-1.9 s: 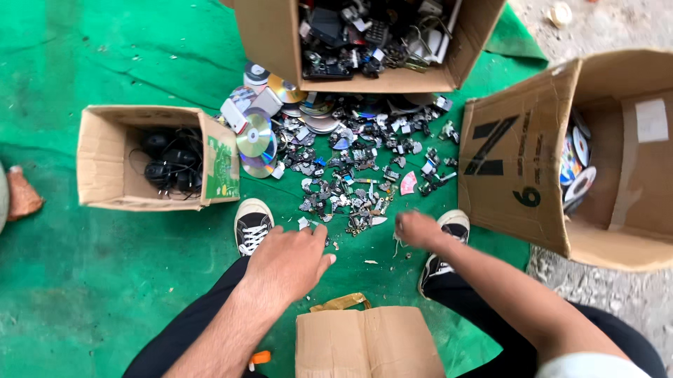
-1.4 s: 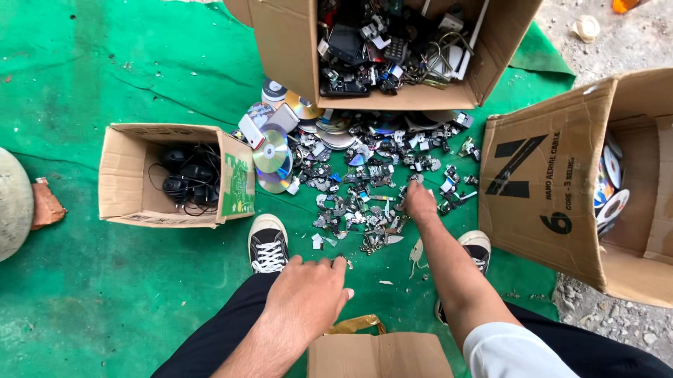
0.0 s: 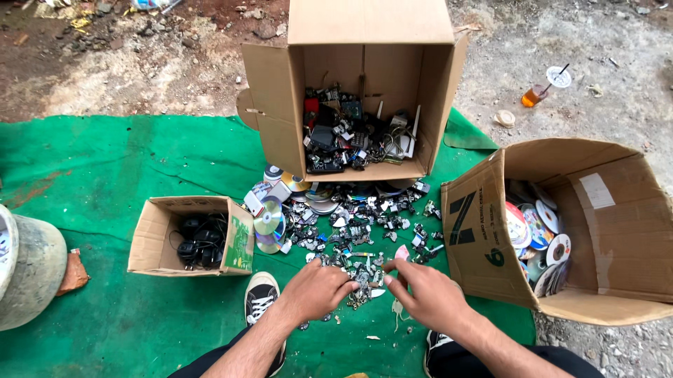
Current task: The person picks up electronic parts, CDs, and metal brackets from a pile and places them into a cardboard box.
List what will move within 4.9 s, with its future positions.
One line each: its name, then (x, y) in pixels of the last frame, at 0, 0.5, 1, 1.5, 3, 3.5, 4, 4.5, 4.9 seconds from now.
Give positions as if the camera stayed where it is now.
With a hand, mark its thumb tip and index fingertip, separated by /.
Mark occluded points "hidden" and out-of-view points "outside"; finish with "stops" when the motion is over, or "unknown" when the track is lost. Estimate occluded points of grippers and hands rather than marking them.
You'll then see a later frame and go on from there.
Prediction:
small electronic part: (352, 277) (360, 269) (357, 132) hidden hidden hidden hidden hidden hidden
stack of shiny CDs: (269, 223) (269, 223) (269, 223) (269, 223) (269, 223) (269, 223) (264, 224) (311, 247) (365, 234)
left hand: (359, 285)/(339, 294) (364, 269)/(359, 281) (358, 128)/(368, 138) (365, 216)/(364, 221) (335, 343)/(324, 323) (303, 377)/(311, 365) (329, 370)/(329, 358) (326, 338)/(325, 330) (347, 316)/(315, 259)
right hand: (385, 280)/(385, 272) (390, 280)/(391, 269) (389, 279)/(389, 267) (391, 286)/(396, 272) (369, 324)/(372, 323) (274, 235)/(283, 221) (273, 227)/(272, 224) (322, 240)/(320, 235) (384, 236)/(384, 206)

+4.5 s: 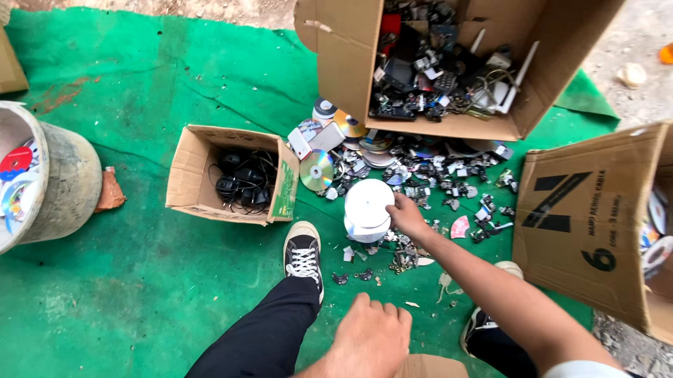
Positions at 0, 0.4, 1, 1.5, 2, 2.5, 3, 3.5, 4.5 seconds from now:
stack of shiny CDs: (369, 209) (467, 220) (485, 262) (492, 291) (497, 296) (512, 318) (529, 287) (492, 260) outside
left hand: (399, 331)/(394, 319) (434, 318)/(402, 244) (479, 345)/(472, 233) (476, 342)/(495, 244) (508, 369)/(508, 248) outside/(520, 276) (524, 328)/(514, 277) (488, 280)/(488, 258) (515, 296)/(512, 289)
right hand: (387, 205)/(384, 199) (510, 235)/(513, 192) (540, 283)/(542, 228) (536, 293)/(527, 247) (534, 289)/(528, 247) (552, 307)/(542, 270) (580, 287)/(579, 248) (573, 280)/(557, 236) outside

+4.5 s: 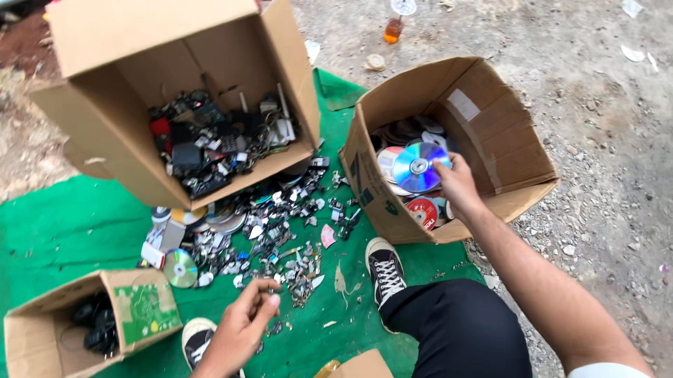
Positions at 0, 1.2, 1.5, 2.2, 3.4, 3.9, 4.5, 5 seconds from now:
small black electronic component: hidden hidden hidden (251, 317) (288, 297) (255, 307) (241, 331) (252, 331)
left hand: (274, 298)/(283, 291) (279, 352)/(267, 344) (277, 370)/(264, 360) outside/(224, 367) outside (234, 352)/(220, 325) (229, 349)/(233, 341) (245, 350)/(242, 328)
right hand: (435, 160)/(435, 159) (355, 246)/(347, 236) outside/(272, 357) (308, 342)/(314, 332) (285, 297)/(284, 276) (257, 320)/(256, 305) (245, 340)/(248, 338) (255, 330)/(262, 341)

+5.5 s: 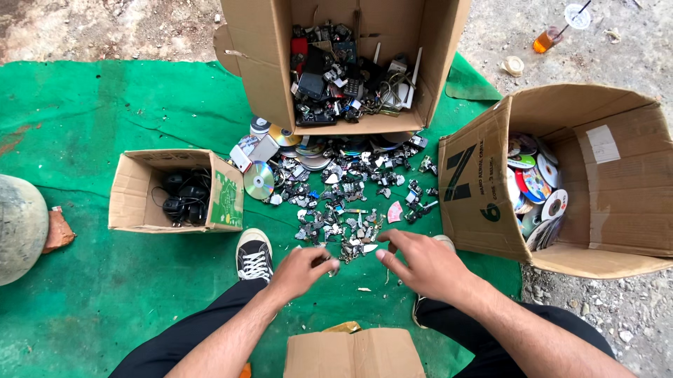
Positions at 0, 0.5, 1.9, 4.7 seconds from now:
small black electronic component: (330, 264) (339, 251) hidden hidden
left hand: (338, 264)/(332, 271) (340, 250)/(338, 259) (335, 284)/(325, 259) (321, 331)/(318, 330)
right hand: (380, 252)/(379, 242) (384, 271)/(387, 252) (401, 308)/(410, 288) (312, 210)/(318, 211)

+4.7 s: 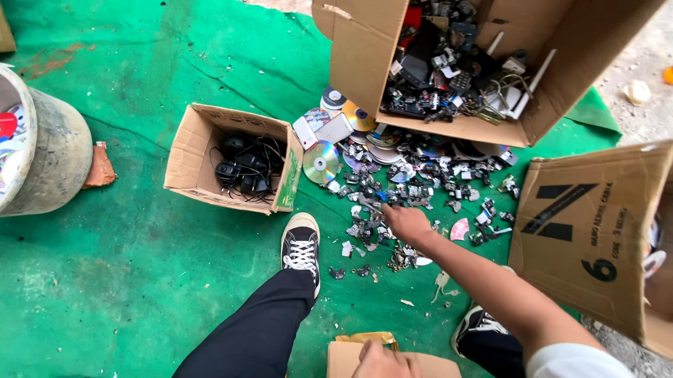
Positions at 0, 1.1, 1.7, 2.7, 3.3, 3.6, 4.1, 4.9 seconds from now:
U-shaped metal bolt: (376, 210) (469, 284) (478, 249) (407, 272) (440, 198) (499, 123) (498, 106) (498, 106)
left hand: (398, 374)/(391, 369) (519, 336)/(502, 339) (531, 322)/(527, 320) (430, 303)/(418, 316) (473, 210)/(471, 220) (533, 137)/(536, 141) (503, 252)/(488, 241) (423, 320)/(402, 297)
right hand: (384, 216)/(389, 217) (563, 304)/(512, 293) (582, 315)/(560, 334) (578, 316)/(565, 302) (525, 296)/(535, 281) (521, 300)/(532, 279) (519, 309)/(533, 292) (514, 321)/(522, 304)

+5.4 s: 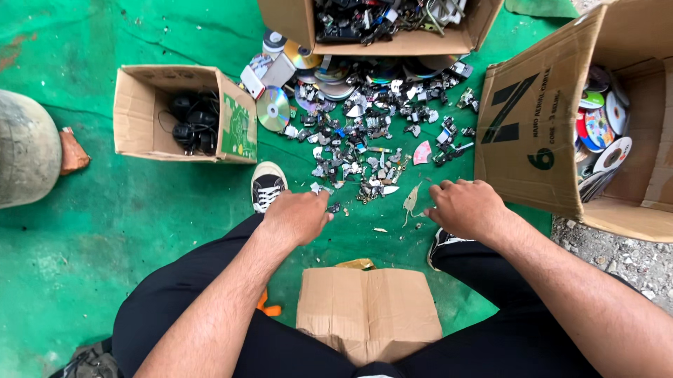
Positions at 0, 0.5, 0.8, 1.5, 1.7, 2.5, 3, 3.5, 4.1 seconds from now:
small flat gray metal bracket: (335, 208) (335, 208) (335, 208) (333, 212) (342, 209) (373, 205) (379, 182) (371, 193) (430, 129)
left hand: (328, 219)/(319, 205) (286, 208)/(287, 203) (272, 217)/(280, 202) (275, 221)/(281, 204) (284, 221)/(289, 207) (355, 213)/(349, 218) (368, 189)/(363, 195) (366, 207)/(361, 210) (433, 135)/(430, 140)
right hand: (429, 211)/(441, 200) (379, 252)/(381, 248) (333, 221)/(332, 209) (332, 217)/(337, 214) (342, 211)/(343, 212) (382, 209)/(376, 209) (390, 180)/(386, 179) (432, 208)/(431, 194) (446, 249)/(442, 212)

